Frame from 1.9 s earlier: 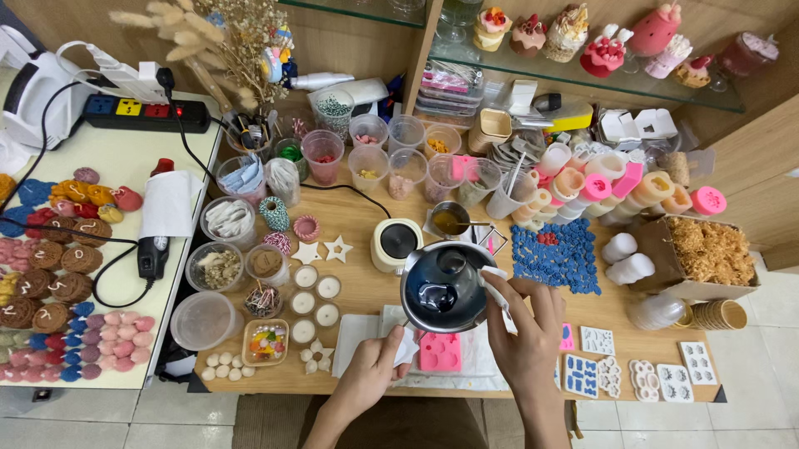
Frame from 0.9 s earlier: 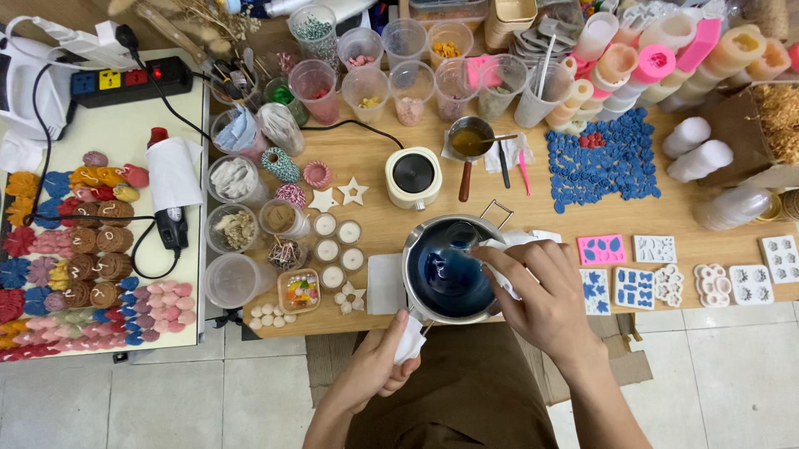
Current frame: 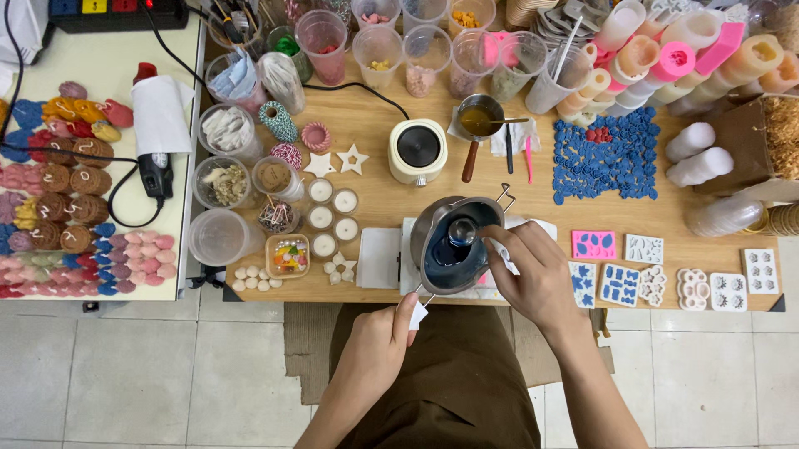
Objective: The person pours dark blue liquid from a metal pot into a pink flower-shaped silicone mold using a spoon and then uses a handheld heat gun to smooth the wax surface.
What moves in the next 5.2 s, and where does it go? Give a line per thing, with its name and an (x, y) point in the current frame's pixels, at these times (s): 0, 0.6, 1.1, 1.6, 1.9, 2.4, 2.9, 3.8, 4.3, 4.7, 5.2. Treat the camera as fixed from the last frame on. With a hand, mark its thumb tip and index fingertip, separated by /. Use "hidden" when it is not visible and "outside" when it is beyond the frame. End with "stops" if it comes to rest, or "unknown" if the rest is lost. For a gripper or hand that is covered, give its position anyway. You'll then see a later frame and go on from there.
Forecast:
metal melting pot: (456, 244) (448, 238) (434, 235) (422, 232) (420, 232) (421, 231) (420, 232) (420, 233) (421, 232) (434, 231) (464, 240)
small metal spoon: (474, 236) (465, 233) (464, 239) (478, 256) (471, 263) (470, 267) (468, 268) (467, 270) (475, 263) (492, 248) (478, 242)
left hand: (413, 298)/(408, 339) (410, 296)/(404, 334) (402, 288)/(397, 318) (392, 285)/(390, 314) (391, 285)/(389, 312) (391, 286)/(391, 312) (392, 287)/(392, 308) (390, 286)/(392, 312) (393, 286)/(391, 314) (403, 284)/(399, 314) (429, 294)/(419, 328)
right hand: (489, 247)/(486, 229) (486, 232)/(483, 224) (491, 234)/(486, 231) (506, 252)/(500, 247) (497, 265)/(491, 260) (495, 273)/(491, 266) (490, 279)/(483, 271) (483, 285)/(474, 278) (509, 270)/(502, 266) (540, 251)/(531, 251) (495, 250)/(491, 241)

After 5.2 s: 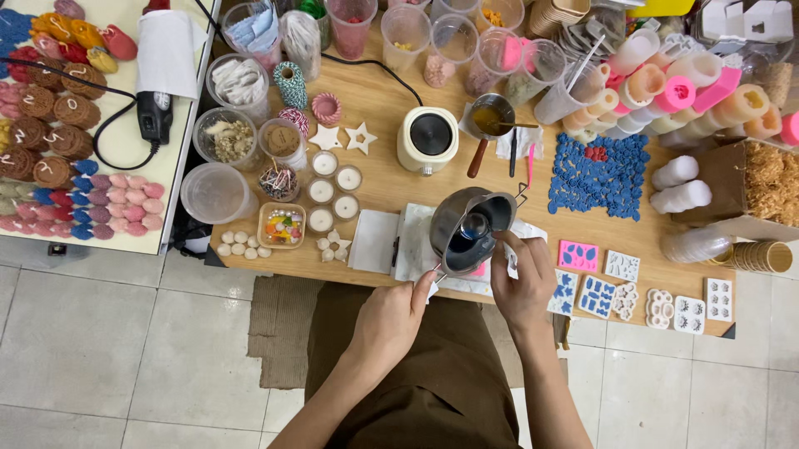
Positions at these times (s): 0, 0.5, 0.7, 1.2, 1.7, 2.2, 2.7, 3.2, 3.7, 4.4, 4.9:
metal melting pot: (472, 229) (472, 231) (465, 230) (442, 221) (439, 220) (440, 221) (445, 227) (477, 244) (475, 244) (440, 227) (439, 227)
small metal spoon: (486, 232) (490, 235) (496, 240) (498, 264) (492, 265) (491, 269) (499, 267) (494, 248) (497, 252) (493, 265) (487, 270)
left hand: (432, 277)/(415, 311) (432, 278)/(414, 311) (426, 275)/(412, 306) (407, 268)/(393, 300) (405, 269)/(391, 299) (406, 270)/(392, 304) (409, 274)/(398, 300) (434, 293)/(417, 317) (431, 291)/(415, 316) (402, 274)/(392, 296) (402, 273)/(392, 300)
right hand: (500, 242)/(500, 232) (514, 241)/(513, 234) (530, 244)/(525, 239) (524, 277)/(520, 272) (502, 286)/(499, 279) (488, 299)/(483, 294) (518, 295)/(516, 288) (502, 266)/(504, 256) (526, 264)/(525, 257) (507, 288)/(506, 281) (489, 301)/(484, 295)

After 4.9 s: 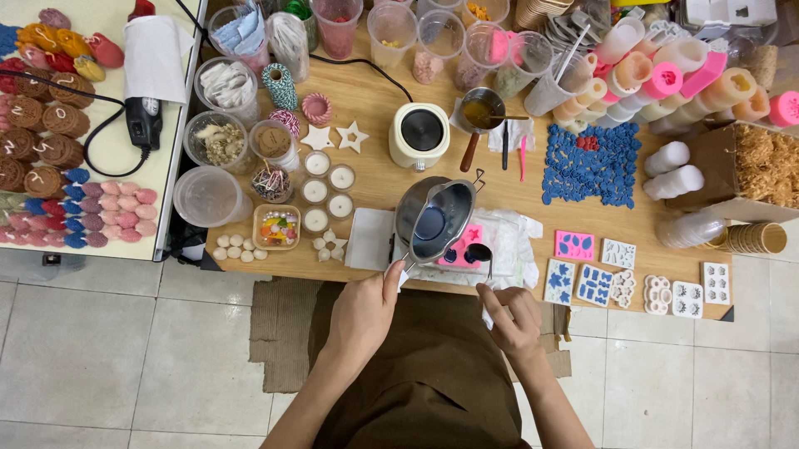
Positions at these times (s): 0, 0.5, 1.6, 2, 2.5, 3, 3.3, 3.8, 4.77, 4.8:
metal melting pot: (434, 218) (440, 220) (469, 234) (455, 229) (432, 215) (434, 215) (435, 217) (458, 225) stops
small metal spoon: (484, 259) (498, 254) (483, 242) (497, 244) (486, 254) (488, 253) (495, 254) (480, 228) stops
left hand: (400, 265)/(391, 293) (404, 267)/(394, 296) (430, 282)/(412, 312) (417, 275)/(404, 300) (397, 263)/(387, 294) (400, 263)/(391, 291) (401, 264)/(392, 293) (419, 271)/(404, 302) stops
right hand: (487, 291)/(482, 284) (523, 274)/(520, 269) (502, 251)/(501, 243) (534, 256)/(530, 249) (497, 283)/(494, 274) (492, 285)/(490, 277) (514, 271)/(513, 263) (501, 245)/(500, 238) (502, 236)/(500, 230) (502, 236)/(500, 230)

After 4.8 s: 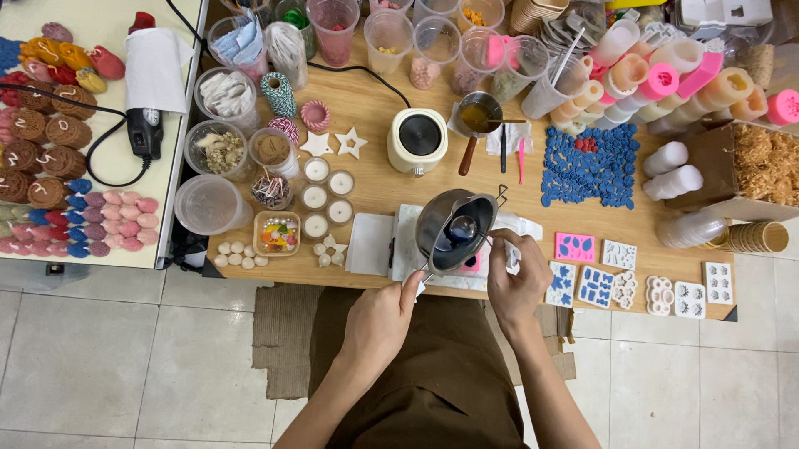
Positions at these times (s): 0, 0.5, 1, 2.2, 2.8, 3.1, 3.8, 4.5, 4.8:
metal melting pot: (456, 231) (423, 217) (419, 215) (420, 216) (426, 217) (440, 220) (453, 223) (432, 220) (419, 213)
small metal spoon: (477, 232) (482, 241) (475, 244) (469, 247) (491, 238) (472, 223) (471, 226) (480, 235) (474, 244)
left hand: (420, 277)/(405, 307) (389, 267)/(381, 297) (386, 264)/(376, 299) (389, 264)/(377, 301) (394, 265)/(384, 299) (407, 268)/(394, 298) (418, 271)/(403, 303) (400, 267)/(386, 300) (389, 260)/(376, 293)
right hand: (500, 239)/(498, 233) (510, 246)/(507, 241) (490, 260)/(488, 252) (472, 277)/(467, 266) (526, 252)/(521, 248) (500, 237)/(498, 231) (486, 233)/(486, 225) (502, 245)/(501, 239) (483, 271)/(478, 263)

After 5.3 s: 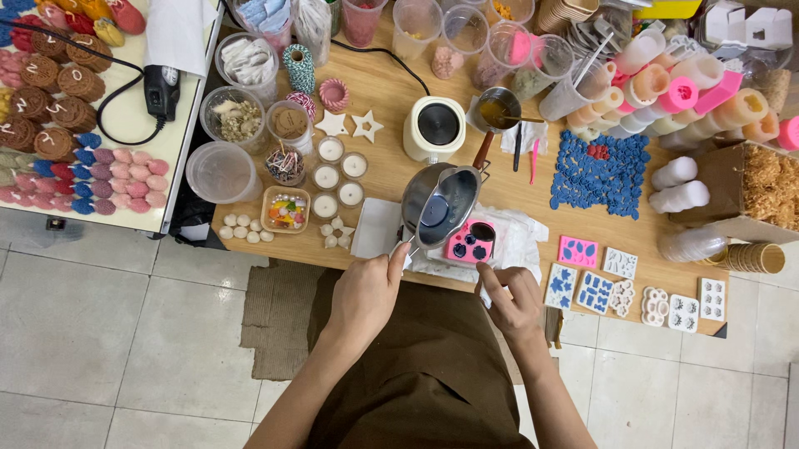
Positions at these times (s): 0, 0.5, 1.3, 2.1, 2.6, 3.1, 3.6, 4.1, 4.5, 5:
metal melting pot: (441, 205) (442, 205) (468, 218) (448, 208) (424, 198) (425, 200) stops
small metal spoon: (487, 239) (488, 240) (482, 214) (491, 215) (490, 227) (484, 229) (484, 228) (482, 226) (478, 230) (487, 225)
left hand: (406, 249)/(390, 286) (407, 249)/(390, 283) (429, 262)/(407, 294) (412, 253)/(393, 285) (390, 244)/(376, 277) (393, 244)/(378, 280) stops
right hand: (485, 274)/(481, 264) (486, 272)/(480, 265) (482, 235)/(486, 221) (524, 217)/(518, 213) (517, 234)/(515, 228) (502, 240)/(501, 233) (497, 242)/(496, 235) (491, 247)/(490, 237) (478, 259)/(476, 250) (500, 247)/(498, 240)

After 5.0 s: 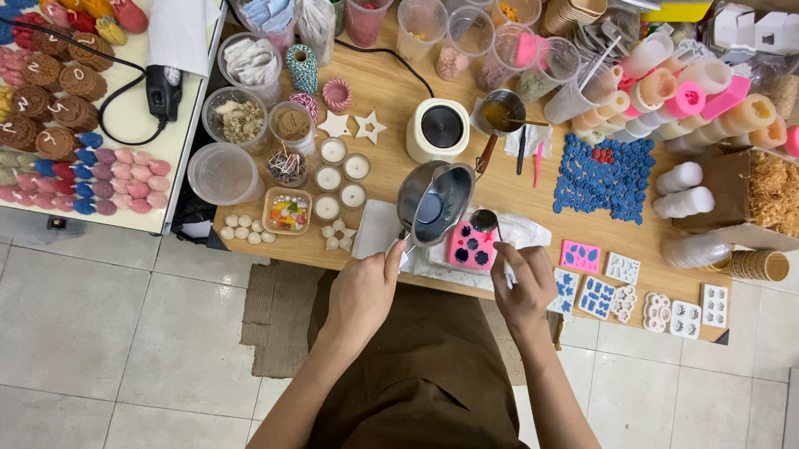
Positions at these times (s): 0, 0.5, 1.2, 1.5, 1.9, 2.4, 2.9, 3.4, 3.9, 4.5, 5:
metal melting pot: (434, 202) (463, 213) (468, 218) (462, 214) (441, 206) (433, 200) (431, 200) (434, 201) (467, 215) (483, 224) (475, 222)
small metal spoon: (491, 227) (483, 213) (486, 218) (491, 218) (496, 228) (488, 229) (485, 230) (490, 228) (490, 214) (494, 226) (501, 225)
left hand: (402, 247)/(385, 282) (427, 257)/(405, 292) (431, 261)/(409, 295) (425, 258)/(405, 291) (405, 250)/(389, 284) (399, 244)/(384, 279) (398, 244)/(383, 281) (399, 246)/(385, 283) (431, 256)/(411, 290) (445, 266)/(419, 298) (440, 264)/(414, 299)
right hand: (504, 249)/(502, 242) (492, 231)/(492, 220) (509, 223)/(506, 219) (526, 222)/(520, 217) (527, 237)/(522, 231) (500, 247)/(500, 237) (493, 250)/(493, 241) (513, 242)/(513, 234) (512, 226)/(513, 218) (515, 226)/(514, 219) (536, 226)/(529, 222)

